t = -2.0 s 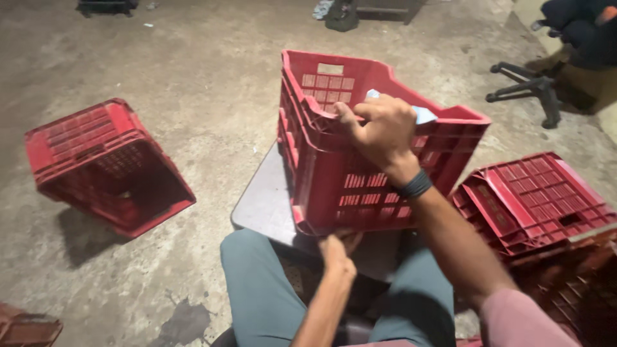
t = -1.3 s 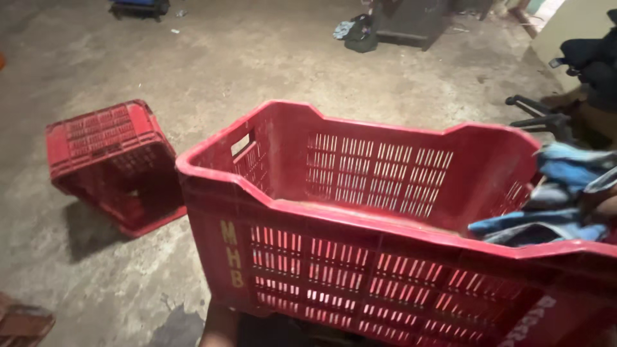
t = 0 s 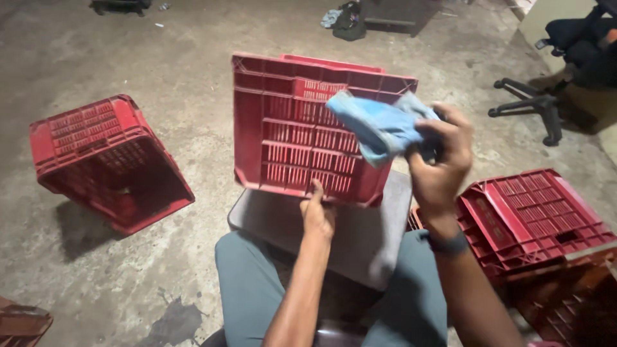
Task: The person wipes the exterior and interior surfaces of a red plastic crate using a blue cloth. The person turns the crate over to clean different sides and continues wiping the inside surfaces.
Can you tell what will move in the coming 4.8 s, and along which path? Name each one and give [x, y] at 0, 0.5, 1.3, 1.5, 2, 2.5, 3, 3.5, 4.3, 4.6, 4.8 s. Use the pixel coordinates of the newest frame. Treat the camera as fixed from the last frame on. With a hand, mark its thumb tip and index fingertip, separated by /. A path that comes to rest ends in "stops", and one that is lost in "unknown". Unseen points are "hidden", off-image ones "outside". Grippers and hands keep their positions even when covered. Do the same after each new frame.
red plastic crate: [320, 131] [337, 125] [339, 129] [336, 133] [345, 141] [364, 150] [373, 144] [390, 123] [377, 123] [362, 121] [359, 127]
blue cloth: [384, 125] [377, 123] [367, 168] [349, 200] [388, 90] [366, 75] [374, 75] [329, 92] [302, 158] [386, 156] [411, 93]
left hand: [318, 182]/[322, 182] [324, 173]/[331, 174] [325, 182]/[332, 186] [325, 193]/[333, 184] [339, 191]/[338, 191] [351, 216]/[354, 212] [340, 217]/[343, 211] [343, 176]/[345, 173] [325, 176]/[329, 166] [316, 177]/[321, 172] [318, 185]/[321, 176]
right hand: [414, 143]/[424, 124] [388, 157]/[388, 141] [381, 192]/[384, 183] [365, 224]/[366, 214] [402, 94]/[408, 79] [392, 77]/[408, 91] [400, 76]/[410, 79] [330, 130]/[319, 113] [324, 171]/[312, 159] [415, 155]/[403, 142] [442, 105]/[437, 77]

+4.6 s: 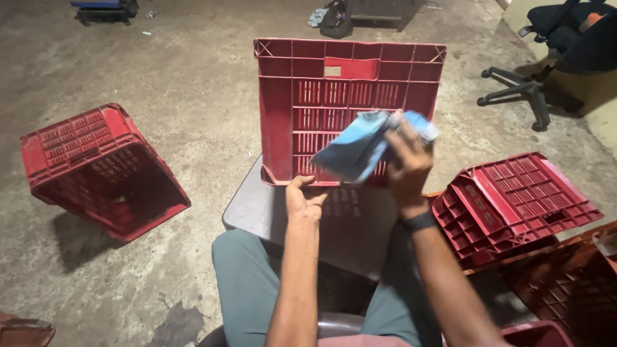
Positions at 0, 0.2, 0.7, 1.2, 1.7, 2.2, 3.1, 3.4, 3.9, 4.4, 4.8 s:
red plastic crate: [347, 114] [345, 119] [355, 121] [357, 118] [354, 123] [357, 124] [356, 124] [355, 123] [360, 128] [355, 130] [355, 130]
blue cloth: [371, 145] [391, 81] [325, 168] [341, 106] [323, 132] [312, 115] [317, 135] [410, 129] [337, 75] [415, 89] [376, 84]
left hand: [305, 172]/[310, 167] [308, 180]/[311, 171] [308, 178]/[313, 170] [309, 176]/[316, 170] [308, 176]/[315, 170] [305, 177]/[311, 169] [308, 177]/[315, 173] [310, 181]/[312, 178] [316, 184]/[321, 183] [313, 186]/[317, 181] [314, 190]/[316, 186]
right hand: [399, 142]/[387, 130] [422, 91]/[415, 63] [334, 205]/[328, 191] [372, 129]/[365, 107] [336, 157]/[330, 138] [310, 144]/[299, 132] [320, 163]/[308, 149] [402, 152]/[407, 140] [304, 94]/[301, 75] [419, 111]/[415, 96] [351, 103]/[346, 88]

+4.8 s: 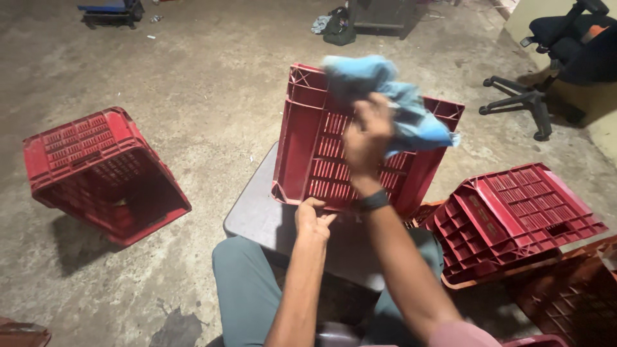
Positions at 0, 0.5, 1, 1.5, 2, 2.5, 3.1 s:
blue cloth: [388, 101] [408, 105] [416, 193] [452, 121] [425, 174] [423, 165] [390, 118]
right hand: [362, 119]/[357, 104] [409, 124]/[408, 113] [393, 214]/[405, 196] [432, 155]/[437, 138] [413, 196]/[413, 183] [410, 200]/[420, 182] [398, 131]/[398, 107]

